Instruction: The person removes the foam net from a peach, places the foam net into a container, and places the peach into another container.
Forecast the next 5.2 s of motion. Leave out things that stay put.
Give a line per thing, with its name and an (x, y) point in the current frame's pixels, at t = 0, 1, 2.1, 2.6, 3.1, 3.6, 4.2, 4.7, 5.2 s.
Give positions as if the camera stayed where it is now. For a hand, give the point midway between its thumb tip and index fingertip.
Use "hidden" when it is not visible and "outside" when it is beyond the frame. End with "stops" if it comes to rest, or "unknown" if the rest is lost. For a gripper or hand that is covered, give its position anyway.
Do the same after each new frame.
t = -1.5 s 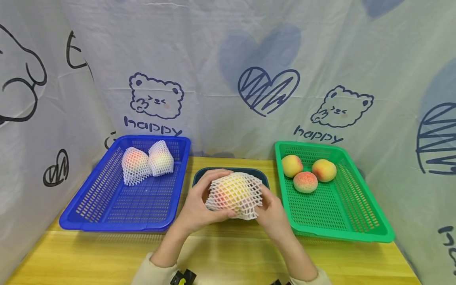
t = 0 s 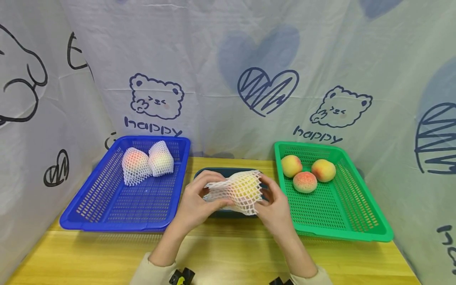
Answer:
yellow peach with red blush: (245, 189) (267, 180) (338, 193) (336, 187) (333, 182) (327, 183) (325, 185) (330, 186) (330, 186)
white foam net: (235, 192) (222, 172) (247, 193) (245, 196) stops
left hand: (228, 191) (213, 177) (235, 178) (238, 187) stops
right hand: (250, 185) (270, 174) (332, 182) (326, 178) (323, 174) (320, 176) (318, 176) (322, 167) (323, 175)

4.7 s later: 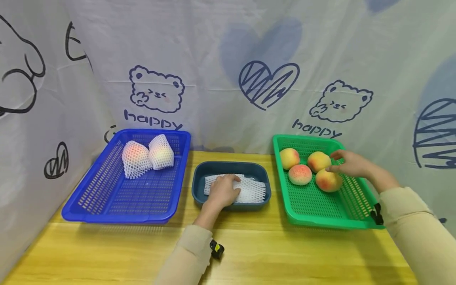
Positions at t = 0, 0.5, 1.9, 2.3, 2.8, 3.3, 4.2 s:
left hand: (239, 182) (239, 182) (241, 175) (237, 171) (217, 162) (187, 141) (161, 131)
right hand: (321, 161) (322, 169) (305, 215) stops

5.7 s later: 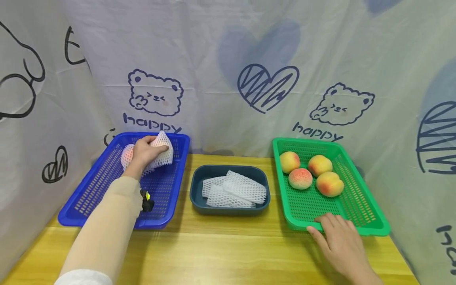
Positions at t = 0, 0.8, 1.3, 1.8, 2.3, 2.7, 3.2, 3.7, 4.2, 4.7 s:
pale peach with pink speckles: (160, 153) (166, 137) (178, 143) (193, 168) (216, 209) (225, 233) (226, 231) (225, 229) stops
white foam net: (161, 150) (166, 135) (178, 141) (194, 168) (217, 211) (227, 234) (228, 233) (228, 230) (223, 227) (223, 227)
left hand: (164, 143) (168, 128) (181, 135) (198, 162) (221, 204) (231, 228) (232, 229) (232, 227) (224, 216) (178, 208)

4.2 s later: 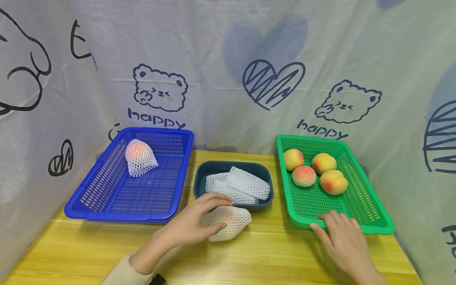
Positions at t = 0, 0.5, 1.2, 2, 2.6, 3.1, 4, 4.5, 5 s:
pale peach with pink speckles: (227, 222) (227, 222) (227, 222) (227, 222) (227, 222) (224, 223) (219, 228) (219, 229) (220, 233)
white foam net: (227, 222) (227, 222) (227, 222) (227, 222) (227, 222) (221, 224) (215, 230) (216, 231) (216, 234)
left hand: (227, 212) (182, 203) (163, 213) stops
right hand: (308, 218) (308, 218) (308, 218) (284, 202) (245, 206) (220, 218) (212, 225) (214, 224) (216, 227)

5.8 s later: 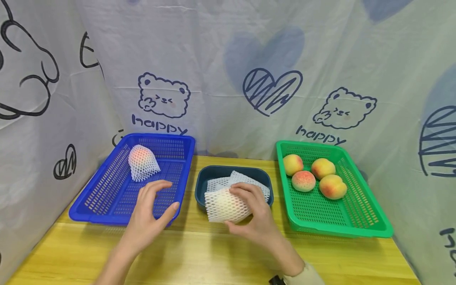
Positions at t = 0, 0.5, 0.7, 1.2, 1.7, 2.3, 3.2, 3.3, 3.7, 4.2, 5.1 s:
pale peach with pink speckles: (231, 203) (234, 189) (233, 190) (228, 191) (223, 187) (221, 185) (222, 188) (222, 188) (224, 190) (228, 190) (231, 191)
white foam net: (228, 204) (231, 189) (231, 190) (226, 191) (223, 187) (219, 185) (224, 190) (224, 191) (226, 193) (228, 193) (231, 193)
left hand: (177, 191) (209, 179) (223, 178) (227, 183) (221, 178) (217, 177) (221, 180) (222, 181) (224, 183) (226, 188) (226, 189)
right hand: (227, 203) (230, 188) (230, 189) (225, 191) (244, 181) (245, 183) (240, 187) (240, 187) (236, 190) stops

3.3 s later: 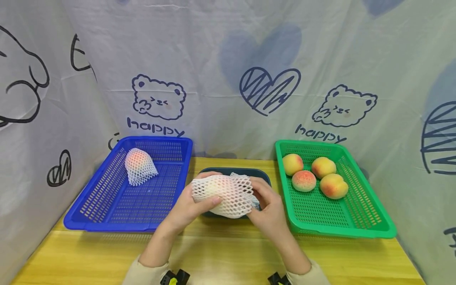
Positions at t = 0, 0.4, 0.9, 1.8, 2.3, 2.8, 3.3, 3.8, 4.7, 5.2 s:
pale peach with pink speckles: (220, 192) (222, 194) (226, 194) (230, 194) (231, 194) (233, 193) (237, 192) (245, 188) (323, 178) (319, 193)
white foam net: (222, 195) (224, 197) (226, 197) (229, 197) (229, 197) (226, 194) (224, 192) (221, 189) (224, 184) (228, 190)
left hand: (220, 184) (223, 186) (225, 191) (224, 192) (222, 191) (219, 188) (214, 185) (210, 183) (213, 177) (212, 175)
right hand: (238, 190) (234, 193) (230, 193) (232, 195) (234, 194) (236, 190) (237, 188) (245, 184) (319, 175) (313, 185)

